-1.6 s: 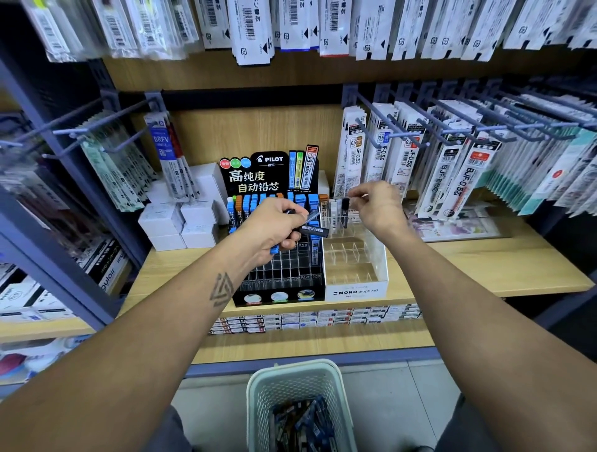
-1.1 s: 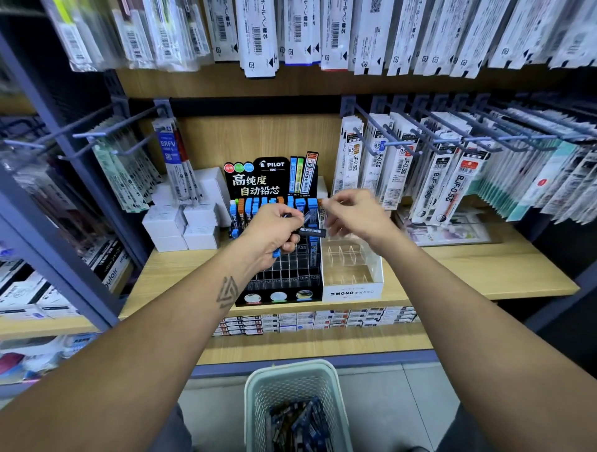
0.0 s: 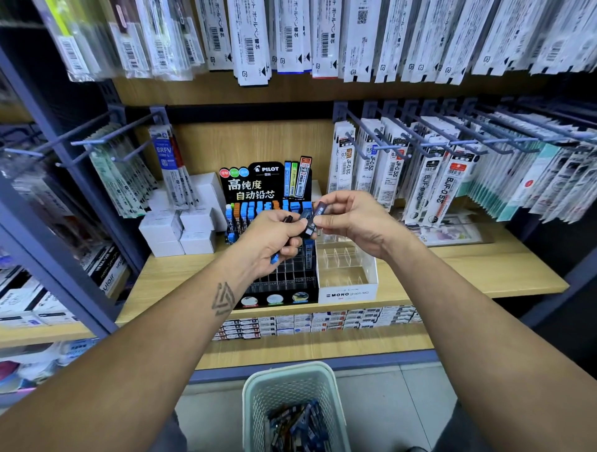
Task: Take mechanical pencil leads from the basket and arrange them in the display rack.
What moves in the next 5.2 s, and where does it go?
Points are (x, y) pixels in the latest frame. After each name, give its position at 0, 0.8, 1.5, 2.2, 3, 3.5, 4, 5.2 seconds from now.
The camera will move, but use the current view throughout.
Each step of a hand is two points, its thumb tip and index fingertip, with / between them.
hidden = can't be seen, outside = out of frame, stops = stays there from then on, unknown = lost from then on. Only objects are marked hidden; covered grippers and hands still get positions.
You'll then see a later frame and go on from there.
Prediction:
black lead case with white lettering: (313, 219) (323, 212) (341, 216) hidden hidden hidden hidden (338, 217)
slim blue-capped lead case: hidden (300, 213) (301, 224) (302, 234) (311, 225) (290, 220) (293, 214) (230, 246)
slim blue-capped lead case: (278, 253) (282, 254) (285, 247) (284, 253) (268, 260) (251, 250) (229, 242) (195, 253)
left hand: (304, 228)/(307, 226) (307, 220)/(310, 225) (308, 214)/(312, 221) (314, 223)/(320, 227) (301, 239)/(305, 241) (283, 227)/(284, 225) (242, 229)/(248, 230) (212, 227)/(216, 228)
right hand: (316, 226)/(315, 209) (326, 214)/(325, 203) (344, 209)/(341, 199) (324, 202)/(321, 205) (313, 221)/(308, 216) (295, 221)/(295, 211) (303, 200)/(300, 192) (231, 234)/(229, 233)

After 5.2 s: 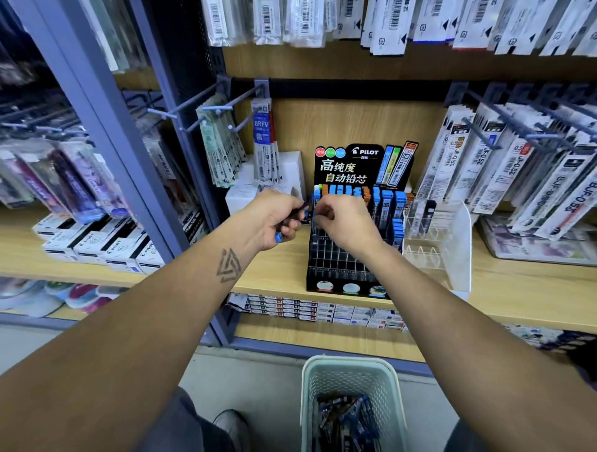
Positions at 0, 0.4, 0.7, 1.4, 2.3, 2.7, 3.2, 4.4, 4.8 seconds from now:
black lead case: (300, 213) (327, 208) (351, 203) (461, 198) (437, 220) (444, 223) (441, 221) (438, 212) (438, 216)
slim blue-capped lead case: (283, 230) (291, 237) (304, 233) (358, 227) (368, 231) (370, 231) (374, 234) stops
left hand: (302, 207)/(305, 208) (326, 205)/(327, 206) (331, 208)/(332, 203) (373, 212)/(383, 203) (382, 181)/(394, 207) (384, 183)/(397, 207) (390, 187)/(403, 211) (392, 194)/(405, 217) (391, 189)/(404, 211)
right hand: (318, 216)/(316, 214) (343, 204)/(330, 199) (362, 209)/(363, 205) (457, 195)/(461, 185) (441, 209)/(431, 201) (471, 210)/(447, 201) (458, 225)/(446, 220) (442, 209)/(432, 205) (432, 201)/(421, 195)

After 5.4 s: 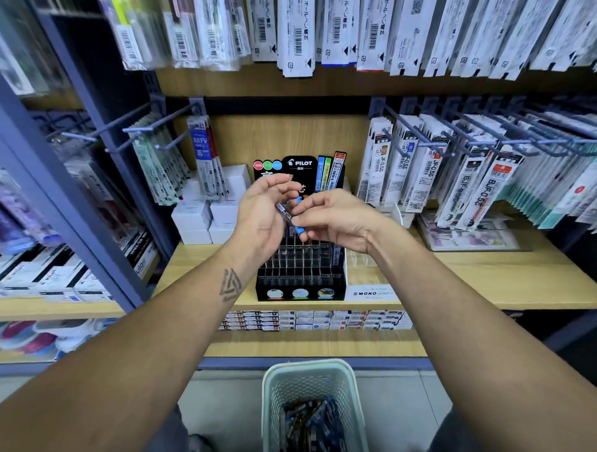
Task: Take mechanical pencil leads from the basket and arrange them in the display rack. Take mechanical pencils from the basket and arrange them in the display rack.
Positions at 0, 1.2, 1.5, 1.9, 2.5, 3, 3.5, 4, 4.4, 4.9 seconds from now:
slim blue-capped lead case: (289, 217) (259, 230) (259, 233) (260, 240) (258, 252) stops
left hand: (282, 204)/(287, 182) (246, 238)/(257, 234) (251, 240)/(257, 234) (247, 240)/(255, 236) (298, 348)/(303, 350) outside/(302, 445) outside outside outside outside
right hand: (296, 224)/(295, 216) (266, 223)/(258, 220) (266, 226)/(256, 222) (270, 229)/(259, 222) (320, 350)/(313, 359) (319, 439)/(321, 443) outside outside outside outside

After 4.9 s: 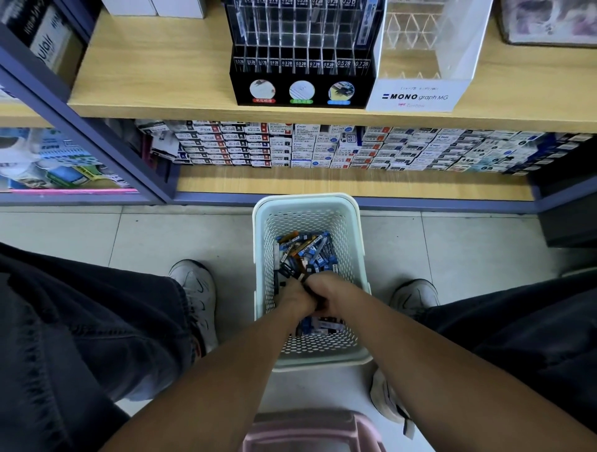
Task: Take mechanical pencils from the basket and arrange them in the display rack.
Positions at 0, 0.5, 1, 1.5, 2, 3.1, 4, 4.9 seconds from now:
pale pink lead case: hidden hidden hidden hidden (350, 185) outside outside outside
wide blue lead case: hidden hidden (313, 289) (317, 257) (325, 207) outside outside outside
white lead case: hidden hidden (295, 256) (301, 224) (328, 158) outside outside outside
wide blue lead case with white label: hidden hidden hidden (290, 221) (310, 149) outside outside outside
bunch of orange- and blue-capped lead cases: hidden hidden hidden (295, 271) (292, 225) (315, 8) (355, 10) (354, 19)
left hand: (316, 297)/(310, 294) (305, 284)/(308, 285) (303, 264)/(305, 266) (306, 237)/(311, 234) (332, 182)/(340, 183) outside outside outside
right hand: (302, 287)/(300, 292) (314, 281)/(310, 286) (317, 269)/(313, 274) (318, 257)/(311, 258) (351, 199)/(343, 172) outside outside outside

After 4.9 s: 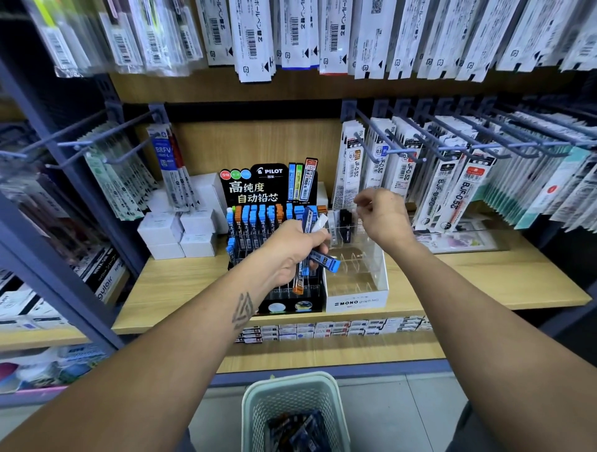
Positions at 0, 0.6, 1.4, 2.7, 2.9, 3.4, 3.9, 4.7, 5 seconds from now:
wide blue lead case: (324, 260) (316, 263) (318, 266) (304, 221) (303, 230) (300, 235) (300, 240) hidden hidden
white lead case: (319, 225) (309, 226) (313, 230) (252, 220) (255, 221) (273, 225) (272, 225) (293, 223) (296, 225)
wide blue lead case with white label: (309, 220) (298, 221) (303, 226) (241, 218) (243, 219) (262, 224) (262, 225) (273, 227) (274, 226)
bunch of orange- and blue-capped lead cases: (300, 276) (294, 279) (295, 281) (242, 272) (239, 274) (255, 280) (255, 280) (259, 279) (264, 278)
left hand: (323, 233)/(327, 240) (313, 237)/(317, 243) (317, 241)/(321, 247) (258, 228)/(263, 236) (258, 232)/(265, 237) (277, 235)/(281, 237) (275, 235)/(281, 237) (285, 235)/(291, 242) (288, 235)/(295, 243)
right hand: (361, 206)/(353, 200) (360, 209)/(359, 204) (353, 213)/(347, 206) (316, 212)/(315, 203) (310, 216)/(307, 209) (300, 224)/(296, 218) (302, 228)/(296, 226) (303, 219)/(303, 212) (306, 219)/(302, 210)

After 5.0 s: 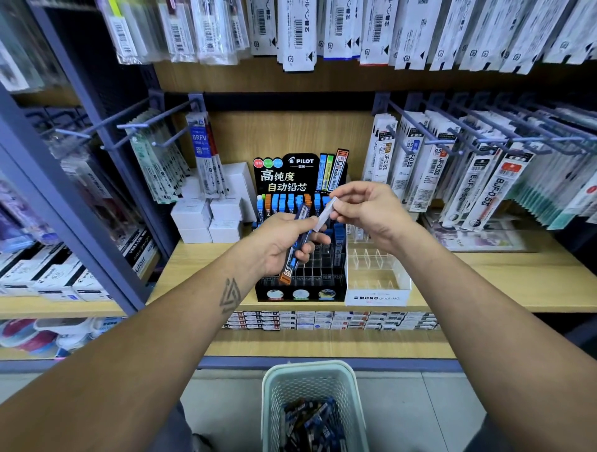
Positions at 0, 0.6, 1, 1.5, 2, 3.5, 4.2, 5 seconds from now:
white lead case: (325, 214) (337, 210) (399, 202) (387, 214) hidden hidden hidden hidden
wide blue lead case with white label: (303, 214) (313, 200) (326, 203) (330, 208) (336, 213) (334, 219) stops
bunch of orange- and blue-capped lead cases: (291, 264) (304, 253) (320, 254) (323, 258) (318, 263) (286, 265) (285, 265) (280, 261)
left hand: (317, 224)/(322, 232) (328, 206)/(332, 208) (341, 210)/(346, 214) (345, 216)/(350, 221) (348, 222)/(352, 230) (327, 236)/(328, 238) (325, 246)/(323, 239) (309, 245)/(311, 237)
right hand: (336, 209)/(331, 200) (346, 219)/(345, 213) (401, 206)/(395, 197) (393, 212)/(384, 207) (360, 196)/(355, 193) (335, 218)/(329, 196) (337, 209)/(335, 204) (335, 208)/(331, 204)

